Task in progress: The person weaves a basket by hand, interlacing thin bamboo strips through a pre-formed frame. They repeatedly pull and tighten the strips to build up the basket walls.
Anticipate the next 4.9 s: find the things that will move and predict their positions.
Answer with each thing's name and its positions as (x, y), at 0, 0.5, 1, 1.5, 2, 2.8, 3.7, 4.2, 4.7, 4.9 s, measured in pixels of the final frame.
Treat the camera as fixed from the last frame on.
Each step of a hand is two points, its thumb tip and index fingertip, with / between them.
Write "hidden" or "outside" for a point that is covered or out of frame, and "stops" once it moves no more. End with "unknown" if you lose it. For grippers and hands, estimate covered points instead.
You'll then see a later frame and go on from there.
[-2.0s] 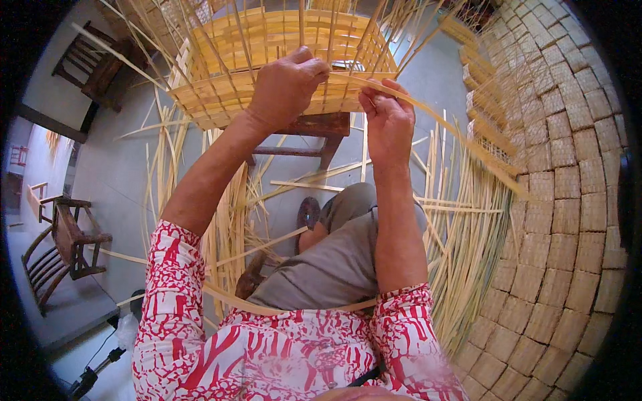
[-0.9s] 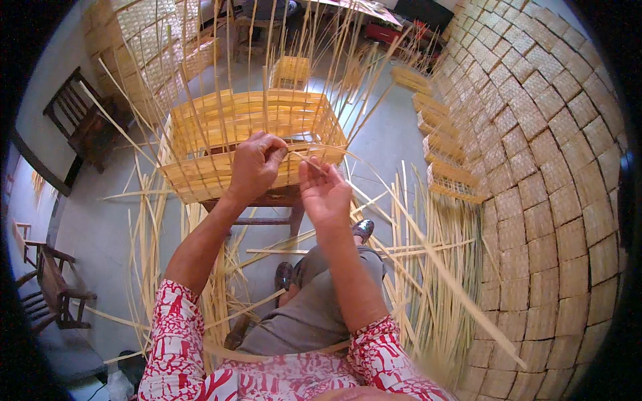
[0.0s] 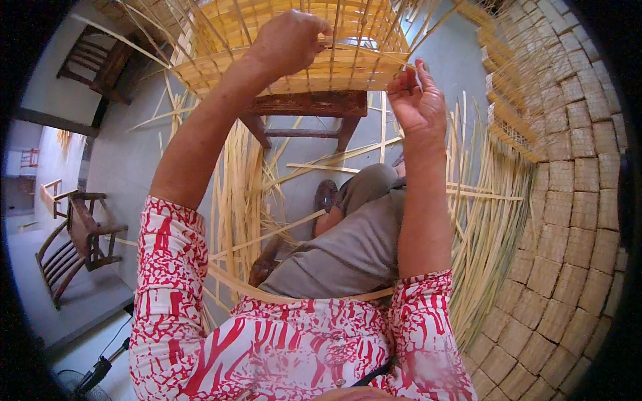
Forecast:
partly woven yellow bamboo basket: (291, 46) (295, 50) (299, 49) (298, 40) (275, 45) (263, 29) (274, 41) (274, 42) (290, 57) (285, 58)
long thin bamboo weaving strips: (413, 72) (434, 74) (463, 70) (435, 62) (431, 72) (441, 100) (424, 114) (447, 120) (437, 98) (431, 94)
left hand: (322, 42)/(328, 29) (294, 61)/(304, 38) (331, 40)/(340, 24) (309, 45)/(308, 39) (314, 78)/(324, 65) (357, 53)/(349, 48) (361, 39)/(355, 36) (350, 36)/(351, 26) (283, 53)/(279, 24) (319, 66)/(321, 51)
right hand: (421, 65)/(416, 62) (425, 58)/(421, 58) (430, 48)/(430, 51) (417, 45)/(414, 52) (411, 59)/(402, 62) (413, 50)/(403, 39) (428, 55)/(403, 42) (386, 54)/(407, 40) (359, 65)/(354, 58) (348, 71)/(344, 66)

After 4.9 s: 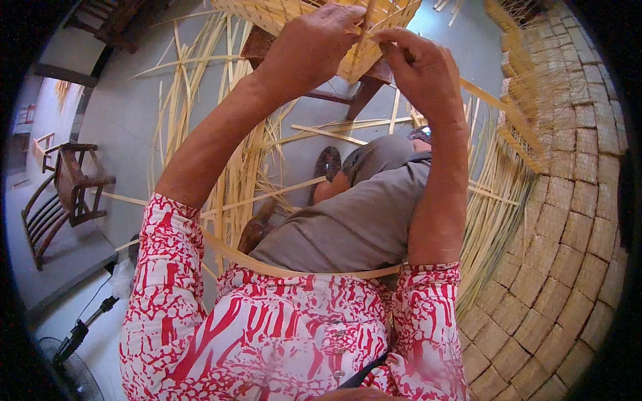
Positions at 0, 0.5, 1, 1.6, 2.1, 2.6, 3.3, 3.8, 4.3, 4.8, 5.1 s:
partly woven yellow bamboo basket: (321, 18) (337, 29) (339, 49) (344, 10) outside outside outside outside outside outside outside
long thin bamboo weaving strips: (471, 88) (471, 86) (453, 70) (460, 45) (408, 44) (406, 117) (408, 133) (422, 47) (419, 35) (444, 26) (456, 33)
left hand: (359, 33)/(364, 18) (344, 48)/(360, 38) (339, 61)/(345, 53) (318, 41)/(305, 38) (315, 47)/(302, 45) (316, 47)/(303, 41) (324, 47)/(307, 39) (322, 45)/(304, 39) (322, 45)/(305, 40) (321, 36)/(307, 35) (321, 30)/(310, 29)
right hand: (387, 45)/(383, 39) (376, 52)/(379, 45) (358, 50)/(377, 54) (358, 29)/(371, 22) (415, 27)/(406, 19) (349, 18)/(351, 16) (343, 15)/(347, 13) (341, 22)/(329, 32) (389, 0)/outside (441, 0)/outside (488, 20)/(459, 13)

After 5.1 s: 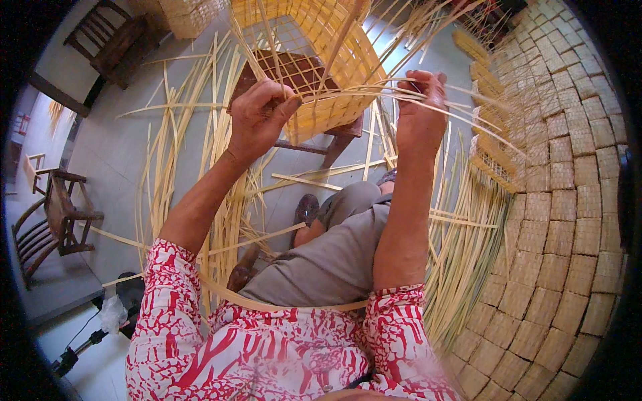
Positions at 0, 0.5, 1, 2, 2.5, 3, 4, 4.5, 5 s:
partly woven yellow bamboo basket: (306, 58) (310, 61) (314, 64) (300, 90) (295, 82) (313, 84) (319, 83) (311, 79) (306, 90)
long thin bamboo weaving strips: (411, 95) (419, 103) (406, 69) (371, 112) (366, 113) (376, 122) (411, 130) (398, 151) (399, 121)
left hand: (299, 102)/(291, 101) (303, 107)/(297, 104) (297, 109)/(291, 104) (247, 120)/(243, 120) (257, 114)/(227, 75) (257, 75)/(256, 55) (328, 107)/(328, 102) (311, 110)/(314, 104) (307, 124)/(306, 121)
right hand: (441, 76)/(416, 73) (455, 100)/(435, 92) (418, 97)/(415, 79) (371, 112)/(369, 106) (372, 115)/(368, 107) (373, 123)/(368, 116) (350, 115)/(348, 108) (330, 116)/(340, 110) (317, 123)/(340, 118)

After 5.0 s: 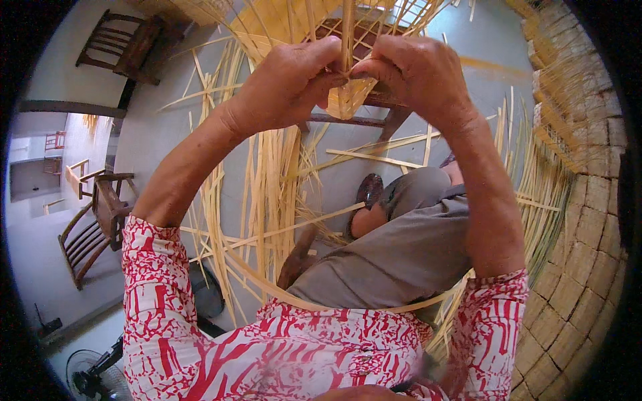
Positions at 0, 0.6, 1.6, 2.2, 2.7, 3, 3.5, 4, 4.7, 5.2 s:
partly woven yellow bamboo basket: (331, 30) (351, 4) outside outside outside outside (347, 16) (350, 22) outside outside
long thin bamboo weaving strips: (466, 63) (456, 40) (426, 101) (439, 52) (456, 48) (473, 51) (372, 28) (388, 23) (420, 30) (432, 44)
left hand: (341, 73)/(339, 69) (330, 71)/(326, 55) (335, 61)/(317, 58) (331, 54)/(321, 50) (328, 48)/(322, 48) (331, 55)/(315, 50) (280, 43)/(279, 43) (266, 41)/(253, 30) (359, 25)/(358, 19) (369, 28)/(366, 24)
right hand: (354, 71)/(385, 63) (348, 58)/(374, 52) (367, 13)/(347, 7) (394, 5)/outside (456, 26)/(440, 28) (464, 18)/(430, 13) (428, 39)/(416, 36) (410, 20)/(405, 23) (405, 39)/(403, 14) (394, 15)/(386, 8)

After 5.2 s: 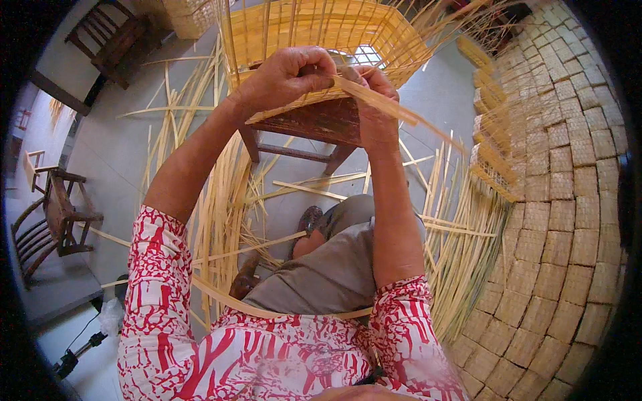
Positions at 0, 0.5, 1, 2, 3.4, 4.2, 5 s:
partly woven yellow bamboo basket: (321, 52) (331, 52) (324, 54) (320, 81) (314, 66) (313, 72) (308, 71)
long thin bamboo weaving strips: (376, 100) (376, 79) (365, 60) (354, 93) (365, 105) (358, 89) (370, 73)
left hand: (330, 83)/(329, 78) (339, 69)/(337, 66) (331, 61)/(327, 58) (282, 94)/(281, 76) (335, 98)/(333, 91) (342, 73)/(333, 72) (335, 68)/(329, 65)
right hand: (352, 74)/(348, 67) (381, 77)/(369, 73) (358, 54)/(353, 51) (355, 91)/(348, 92) (369, 83)/(366, 66) (374, 94)/(370, 89) (400, 75)/(401, 75)

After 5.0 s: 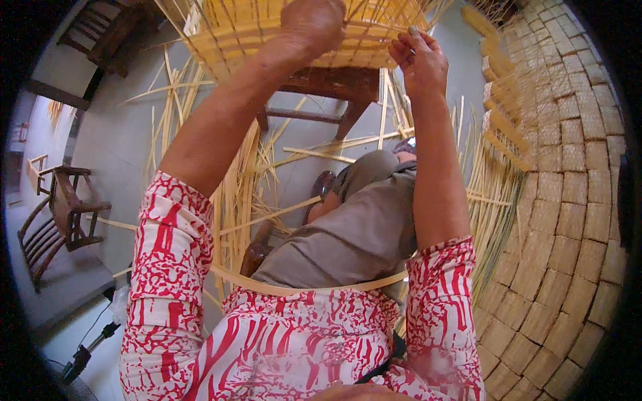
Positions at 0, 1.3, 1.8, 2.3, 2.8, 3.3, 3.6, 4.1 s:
partly woven yellow bamboo basket: (306, 28) (285, 31) (279, 33) (286, 30) (289, 40) (280, 38) (299, 36) (310, 57)
long thin bamboo weaving strips: (376, 28) (371, 40) (354, 20) (374, 39) (364, 27) (347, 34) (369, 37) (376, 67)
left hand: (336, 23)/(329, 21) (344, 42)/(357, 32) (359, 35)/(356, 30) (359, 28)/(352, 24) (348, 32)/(357, 17) (331, 35)/outside (339, 75)/(353, 52) (259, 232)/(263, 215)
right hand: (410, 30)/(411, 31) (381, 41)/(380, 45) (366, 14)/(372, 23) (399, 48)/(389, 44) (379, 14)/(382, 15) (355, 22)/(358, 27) (369, 44)/(373, 35) (410, 101)/(407, 88)

